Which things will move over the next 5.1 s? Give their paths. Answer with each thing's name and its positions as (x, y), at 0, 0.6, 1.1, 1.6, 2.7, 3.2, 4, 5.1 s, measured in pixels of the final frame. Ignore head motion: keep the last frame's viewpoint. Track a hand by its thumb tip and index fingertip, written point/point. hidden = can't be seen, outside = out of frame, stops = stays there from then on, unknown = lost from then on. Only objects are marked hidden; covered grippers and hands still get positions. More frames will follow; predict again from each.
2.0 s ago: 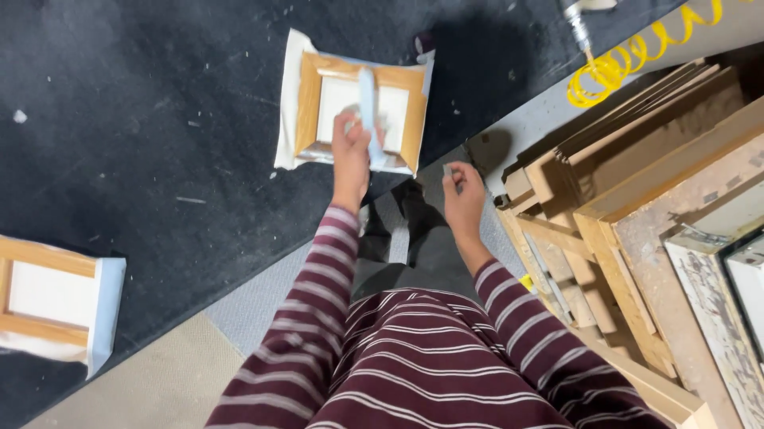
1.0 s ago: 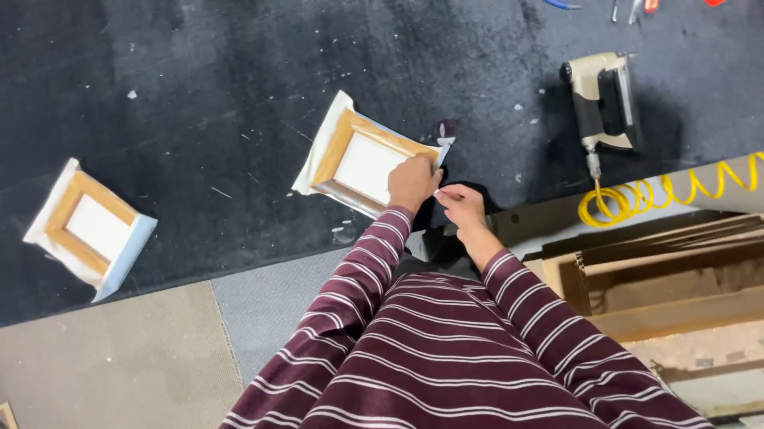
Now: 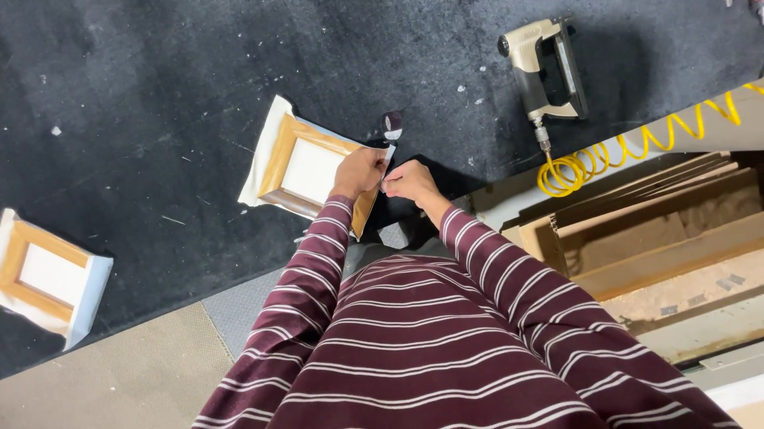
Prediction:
small canvas on wooden stretcher frame: (316, 169) (314, 171) (312, 170) (314, 166) (316, 160) (327, 160) (334, 167) (328, 162)
small metal razor blade: (383, 186) (380, 181) (381, 178) (385, 177) hidden (397, 195) (383, 222) (345, 219)
left hand: (384, 168)/(384, 171) (382, 168)/(382, 170) (384, 167)/(385, 169) (387, 165)/(389, 167) (270, 227)/(273, 193) (335, 225)/(333, 222) (353, 232)/(343, 236) (341, 235)/(326, 235)
right hand: (382, 189)/(380, 180) (384, 188)/(381, 178) (386, 183)/(384, 177) (392, 182)/(388, 176) (381, 156)/(379, 156) (399, 198)/(399, 197) (385, 228)/(388, 223) (349, 223)/(351, 213)

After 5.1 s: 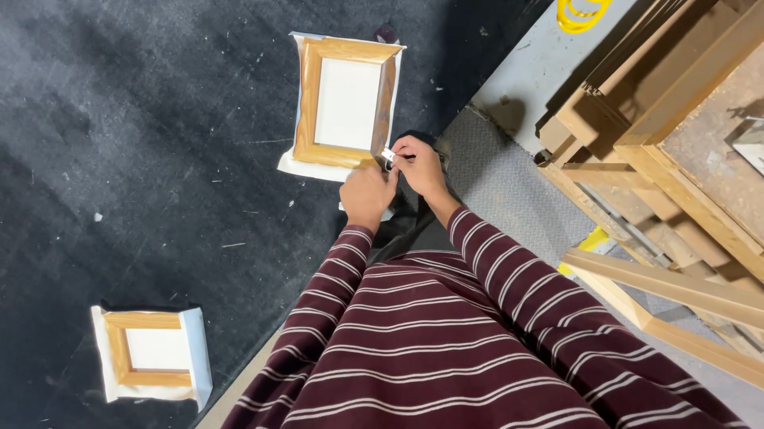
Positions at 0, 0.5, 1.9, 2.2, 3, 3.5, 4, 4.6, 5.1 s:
small metal razor blade: (389, 155) (388, 155) (388, 158) (391, 164) stops
left hand: (393, 171)/(379, 183) (385, 166)/(385, 168) (389, 163)/(388, 168) (390, 163)/(388, 167) (386, 166)/(384, 168) (384, 157)/(373, 163) (382, 163)/(379, 160) (377, 164)/(376, 166) (382, 167)/(376, 171)
right hand: (395, 157)/(392, 147) (396, 156)/(392, 149) (389, 161)/(387, 155) (392, 164)/(390, 159) (391, 172)/(389, 166) stops

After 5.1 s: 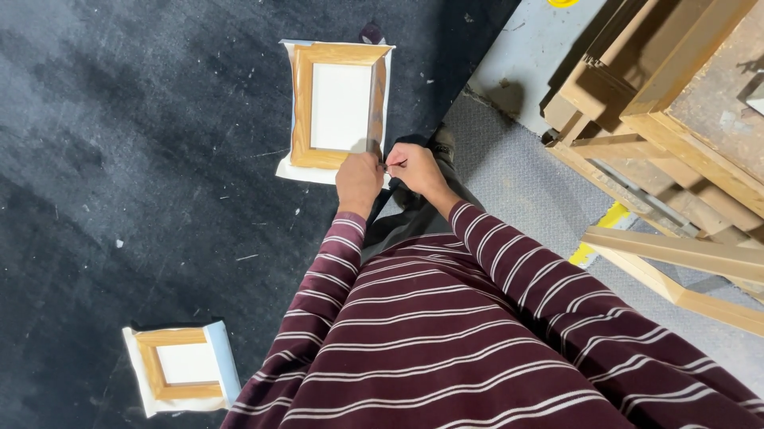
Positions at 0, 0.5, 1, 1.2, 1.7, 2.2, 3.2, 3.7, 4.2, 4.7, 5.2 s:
small canvas on wooden stretcher frame: (339, 108) (341, 108) (342, 109) (341, 108) (344, 111) (342, 109) (336, 102) (333, 90) (321, 116) (317, 120) (294, 113)
left hand: (379, 167)/(374, 171) (383, 164)/(379, 169) (388, 162)/(387, 167) (385, 162)/(381, 167) (384, 158)/(376, 165) (384, 150)/(382, 160) (367, 134)/(374, 133) (315, 142)/(315, 141) (359, 134)/(359, 139) (376, 82)/(374, 82) (361, 81)/(363, 86)
right hand: (389, 171)/(385, 165) (387, 169)/(385, 164) (388, 168)/(385, 163) (389, 169)/(386, 163) (391, 175)/(388, 169) (386, 179)/(388, 174) (374, 178)/(378, 174) (392, 139)/(398, 130) (391, 96)/(389, 86) (390, 100)/(390, 92) (382, 106)/(377, 104)

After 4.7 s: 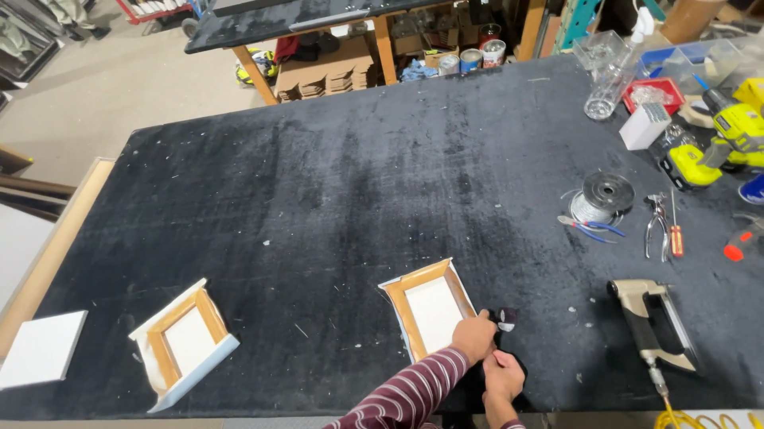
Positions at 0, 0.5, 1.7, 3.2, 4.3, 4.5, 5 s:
small canvas on wooden stretcher frame: (434, 315) (427, 297) (430, 301) (432, 296) (433, 299) (434, 301) (417, 307)
small metal razor blade: hidden hidden (419, 360) (411, 358) (411, 362) (416, 363) (434, 367)
left hand: (490, 339)/(489, 337) (482, 327)/(480, 330) (484, 324)/(481, 325) (492, 310)/(491, 314) (489, 300)/(487, 303) (489, 296)/(485, 300) (411, 276)/(420, 264)
right hand: (487, 355)/(492, 351) (479, 353)/(477, 349) (419, 357)/(420, 355) (410, 357)/(410, 358) (411, 361)/(412, 366) (418, 363)/(418, 366) (435, 368)/(438, 366)

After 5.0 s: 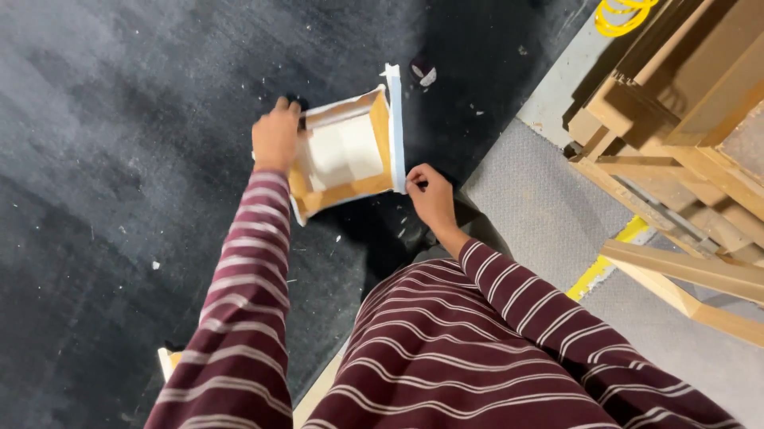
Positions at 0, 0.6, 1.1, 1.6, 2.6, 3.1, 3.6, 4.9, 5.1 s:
small canvas on wooden stretcher frame: (340, 153) (354, 186) (361, 188) (356, 185) (340, 180) (351, 176) (394, 163) stops
small metal razor blade: (407, 184) (424, 154) (424, 150) (425, 151) (419, 168) (433, 178) (461, 132) (446, 125) (440, 147)
light blue and white canvas strips: (396, 129) (397, 97) (413, 99) (428, 91) (429, 105) (443, 107) (447, 89) (443, 91) (440, 89)
left hand: (303, 135)/(296, 113) (422, 151)/(413, 157) (410, 142)/(399, 148) (419, 134)/(420, 137) (409, 151)/(409, 158) (429, 155)/(425, 159) (443, 109)/(426, 117) (438, 99)/(426, 107) (436, 95)/(426, 104)
right hand: (409, 184)/(409, 180) (429, 154)/(428, 145) (429, 153)/(427, 146) (431, 151)/(428, 145) (424, 167)/(425, 169) (439, 179)/(436, 179) (471, 136)/(468, 138) (453, 124)/(455, 130) (444, 147)/(447, 152)

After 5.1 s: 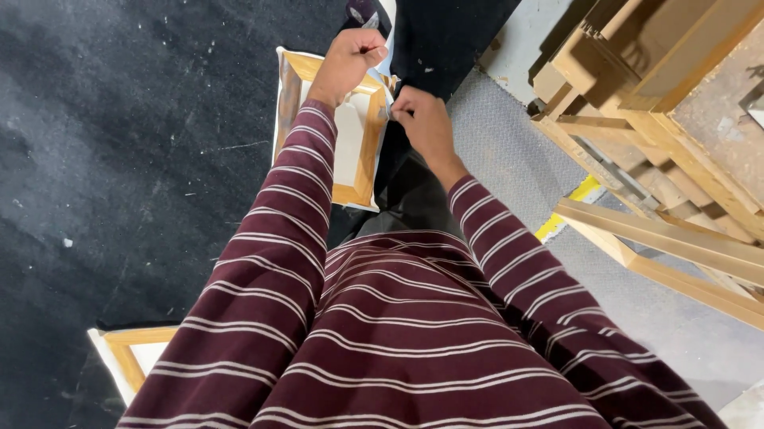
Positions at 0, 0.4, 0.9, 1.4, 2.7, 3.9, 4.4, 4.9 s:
small canvas on wooden stretcher frame: (333, 127) (334, 128) (336, 128) (334, 129) (330, 130) (331, 118) (321, 115) (324, 115)
small metal razor blade: (389, 112) (387, 150) (386, 145) (386, 150) (384, 162) (368, 112) (364, 112) (361, 112)
light blue and white canvas strips: (389, 42) (387, 46) (388, 50) (390, 49) (388, 64) (294, 121) (337, 132) (282, 123)
left hand: (385, 49)/(372, 60) (381, 43)/(374, 57) (377, 45)/(373, 60) (380, 46)/(375, 60) (377, 58)/(375, 61) (290, 154)/(302, 155) (307, 176)/(314, 193) (290, 161)/(289, 158)
right hand: (394, 112)/(396, 118) (390, 147)/(391, 152) (390, 145)/(390, 149) (388, 148)/(391, 153) (384, 164)/(386, 168) (377, 112)/(376, 118) (378, 126)/(365, 113) (374, 111)/(366, 108)

